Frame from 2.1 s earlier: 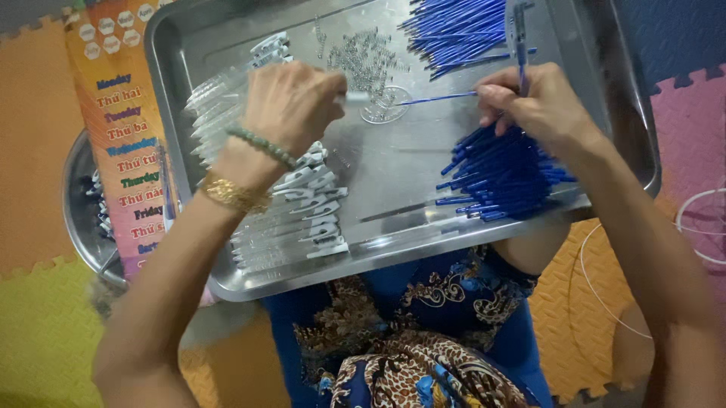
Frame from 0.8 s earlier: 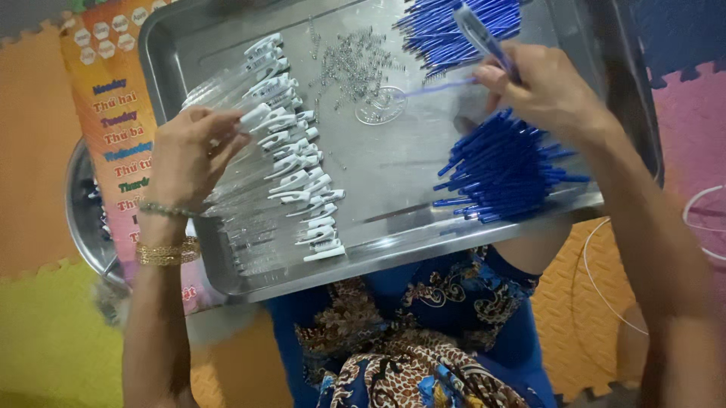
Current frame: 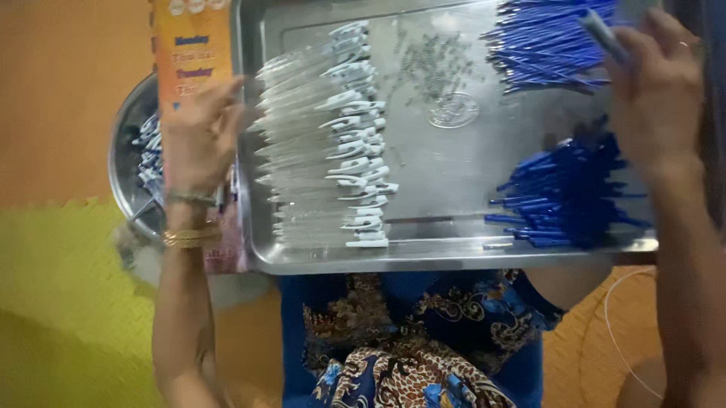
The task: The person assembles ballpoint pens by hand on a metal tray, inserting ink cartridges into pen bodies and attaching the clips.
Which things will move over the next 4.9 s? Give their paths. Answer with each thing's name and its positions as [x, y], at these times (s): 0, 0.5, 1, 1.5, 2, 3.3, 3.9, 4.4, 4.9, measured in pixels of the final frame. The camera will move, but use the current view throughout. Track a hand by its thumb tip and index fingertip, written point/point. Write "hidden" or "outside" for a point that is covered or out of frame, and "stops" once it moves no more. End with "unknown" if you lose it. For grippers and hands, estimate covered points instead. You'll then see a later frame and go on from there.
white and clear pen with blue button: [609, 43] [610, 119] [441, 190] [476, 180] [564, 224] [516, 260] [576, 309] [537, 213] [596, 151]
clear pen barrel with white clip: hidden [229, 153] [314, 244] [415, 234] [407, 234] [408, 231] [410, 230] [437, 224] [423, 224]
blue plastic pen plunger: hidden hidden hidden hidden hidden hidden hidden [470, 192] [570, 159]
left hand: [241, 108]/[243, 78] [224, 160]/[221, 165] [339, 236]/[327, 239] [401, 238]/[416, 215] [407, 239]/[422, 212] [403, 237]/[409, 210] [404, 227]/[420, 207] [429, 218]/[452, 205] [429, 217]/[446, 215]
right hand: [611, 55]/[617, 29] [586, 121]/[579, 112] [407, 218]/[382, 193] [438, 198]/[417, 186] [521, 214]/[465, 232] [424, 234]/[440, 233] [496, 241]/[476, 260] [489, 166]/[473, 189] [576, 145]/[573, 165]

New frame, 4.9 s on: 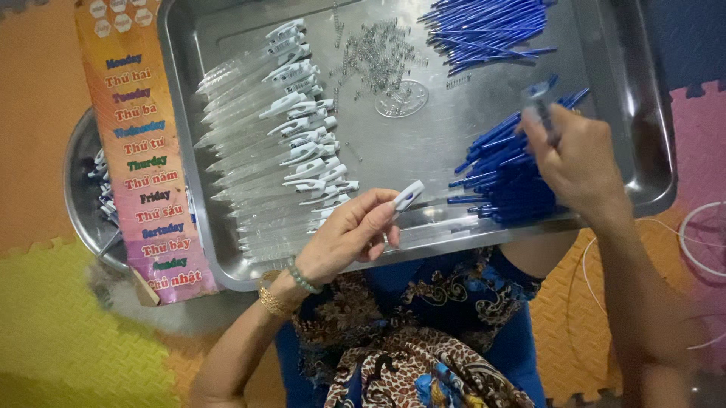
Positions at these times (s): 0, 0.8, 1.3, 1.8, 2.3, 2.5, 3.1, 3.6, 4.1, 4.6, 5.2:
white and clear pen with blue button: [544, 119] [463, 113] [515, 75] [531, 59] [553, 19] [513, 47] [492, 67] [347, 143] [367, 110] [410, 136] [439, 149]
clear pen barrel with white clip: [380, 218] [385, 148] [341, 142] [391, 110] [369, 73] [330, 64] [245, 73] hidden hidden hidden hidden
thin blue ink refill: hidden [408, 147] [417, 135] [440, 112] [496, 50] hidden hidden hidden hidden hidden hidden
clear pen barrel with white clip: hidden hidden hidden hidden hidden hidden hidden hidden [195, 175] [144, 198] [338, 230]
left hand: [390, 209]/[409, 204] [385, 151]/[363, 162] [348, 155]/[355, 142] [406, 119]/[396, 117] [377, 79]/[380, 73] [340, 82]/[344, 54] [259, 80]/[260, 51] [141, 69]/[144, 47] [198, 183]/[180, 158] [146, 189]/[131, 179] [325, 246]/[322, 226]
right hand: [525, 116]/[526, 136] [415, 133]/[395, 154] [457, 125]/[443, 133] [470, 99]/[463, 113] [521, 35]/[514, 37] [521, 46]/[514, 38] [503, 70]/[488, 50] [358, 158]/[362, 137] [386, 124]/[385, 100] [405, 151]/[413, 144] [404, 190]/[388, 181]

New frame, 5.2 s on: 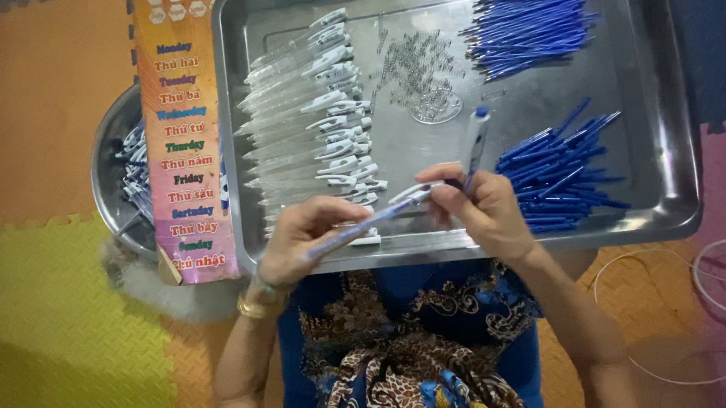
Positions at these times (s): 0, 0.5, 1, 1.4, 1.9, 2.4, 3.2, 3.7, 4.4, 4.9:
white and clear pen with blue button: [474, 153] [551, 171] [506, 217] [503, 224] [507, 236] [464, 294] [481, 279] [516, 301] [548, 141] [579, 158]
clear pen barrel with white clip: [369, 223] [387, 228] [391, 219] [392, 223] [396, 220] [397, 217] [397, 216] [391, 220] [413, 223] [405, 209]
blue plastic pen plunger: hidden hidden hidden hidden hidden hidden hidden hidden [471, 187] [541, 173]
left hand: [355, 237]/[354, 218] [392, 230]/[413, 208] [387, 215]/[409, 197] [390, 214]/[410, 197] [392, 218]/[413, 197] [385, 215]/[409, 193] [395, 214]/[414, 201] [390, 218]/[405, 199] [419, 213]/[443, 210] [422, 206]/[425, 200]
right hand: [436, 190]/[421, 180] [553, 169]/[479, 170] [419, 215]/[436, 214] [421, 218]/[436, 213] [415, 221]/[433, 221] [405, 238]/[412, 242] [409, 237]/[423, 238] [445, 262]/[442, 255] [499, 153]/[483, 181] [554, 166]/[571, 145]

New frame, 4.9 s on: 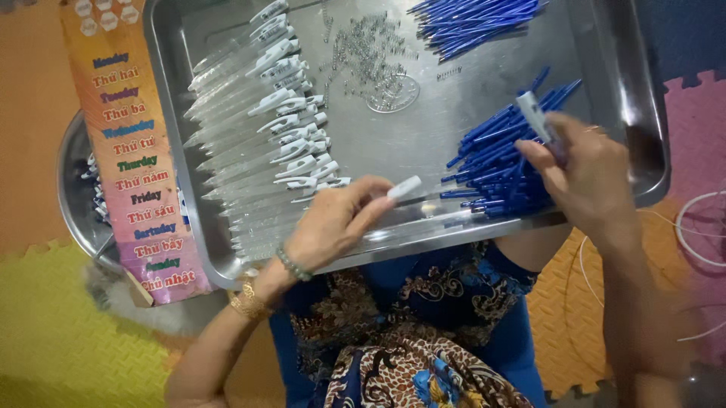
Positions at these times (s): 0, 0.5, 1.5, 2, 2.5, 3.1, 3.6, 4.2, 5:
white and clear pen with blue button: [547, 134] [454, 123] [498, 77] [610, 37] [579, 34] [515, 16] [430, 120] [336, 122] [384, 129]
clear pen barrel with white clip: [374, 206] [391, 154] [403, 101] [426, 102] [424, 88] [327, 63] [250, 111] hidden hidden
thin blue ink refill: hidden [416, 154] [439, 106] [524, 55] [502, 42] [496, 47] [491, 52] stops
clear pen barrel with white clip: hidden hidden hidden hidden hidden hidden hidden [185, 175] [131, 189]
left hand: [389, 202]/[394, 194] [398, 162]/[373, 152] [413, 118]/[410, 98] [461, 114]/[453, 94] [457, 92]/[451, 73] [335, 65]/[335, 53] [257, 123]/[258, 98] [187, 169]/[180, 138] [151, 191]/[131, 180]
right hand: [522, 145]/[538, 120] [420, 133]/[399, 149] [476, 101]/[473, 102] [569, 55]/[562, 71] [543, 45]/[541, 55] [534, 17]/[524, 7] [445, 126]/[444, 119] [340, 136]/[342, 118] [379, 138]/[380, 128]

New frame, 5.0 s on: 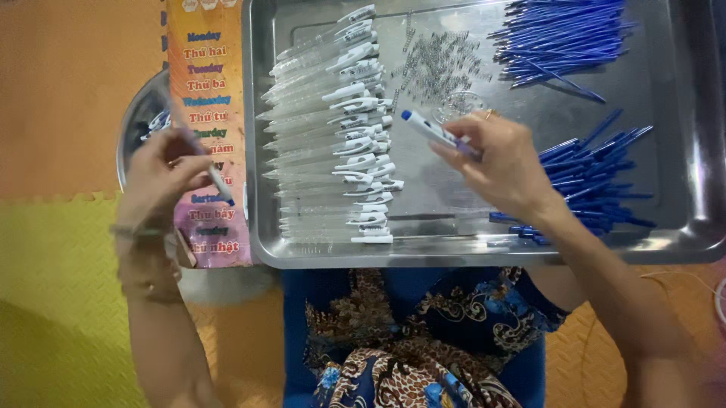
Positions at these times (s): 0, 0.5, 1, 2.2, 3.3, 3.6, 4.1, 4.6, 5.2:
white and clear pen with blue button: [448, 138] [442, 143] [468, 159] [510, 214] [524, 188] [600, 130] [680, 138] [568, 125] [668, 61]
clear pen barrel with white clip: [202, 153] [354, 199] [402, 214] [404, 204] [421, 215] [414, 222] [418, 219] [422, 210] [398, 151]
blue plastic pen plunger: hidden hidden hidden hidden hidden [507, 163] [606, 154] hidden hidden
thin blue ink refill: hidden hidden hidden hidden hidden [464, 189] [492, 176] [494, 179] [620, 77]
left hand: [219, 158]/[202, 145] [373, 205]/[353, 193] [404, 226]/[422, 204] [404, 201]/[418, 183] [422, 202]/[448, 200] [422, 211]/[447, 210] [431, 212]/[456, 214] [439, 204]/[460, 209] [412, 148]/[427, 150]
right hand: [441, 146]/[443, 137] [410, 184]/[399, 171] [444, 184]/[443, 150] [425, 198]/[442, 198] [461, 173]/[454, 173] [545, 130]/[529, 163] [620, 141]/[599, 168] [522, 160]/[516, 187] [644, 47]/[657, 27]

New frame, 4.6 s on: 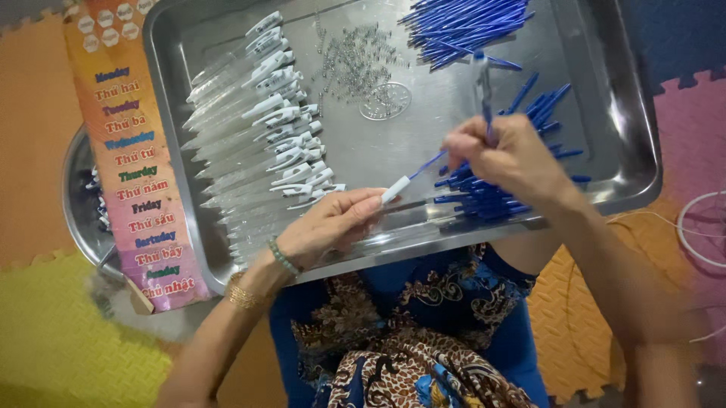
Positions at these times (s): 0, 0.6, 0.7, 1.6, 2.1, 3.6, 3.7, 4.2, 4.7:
white and clear pen with blue button: [485, 100] [566, 19] [517, 27] [387, 67] [388, 72] [422, 141] [415, 160] [492, 146] [443, 204]
clear pen barrel with white clip: [365, 211] [331, 157] [336, 143] [232, 103] hidden hidden hidden hidden hidden
thin blue ink refill: [429, 165] [527, 42] hidden hidden hidden hidden hidden hidden hidden
white and clear pen with blue button: hidden hidden hidden hidden hidden [336, 219] [345, 237] [349, 218] [350, 212]
left hand: [378, 203]/[404, 201] [342, 152]/[362, 148] [355, 141]/[355, 132] [242, 104]/[238, 91] [135, 82]/[141, 63] [297, 241]/[308, 218] [305, 250]/[328, 217] [347, 212]/[365, 190] [344, 197]/[370, 190]
right hand: [451, 143]/[452, 169] [540, 10]/outside [476, 41]/[461, 38] [378, 91]/[377, 90] [383, 88]/[374, 77] [387, 183]/[374, 185] [387, 184]/[380, 191] [487, 147]/[422, 174] [371, 204]/[383, 198]

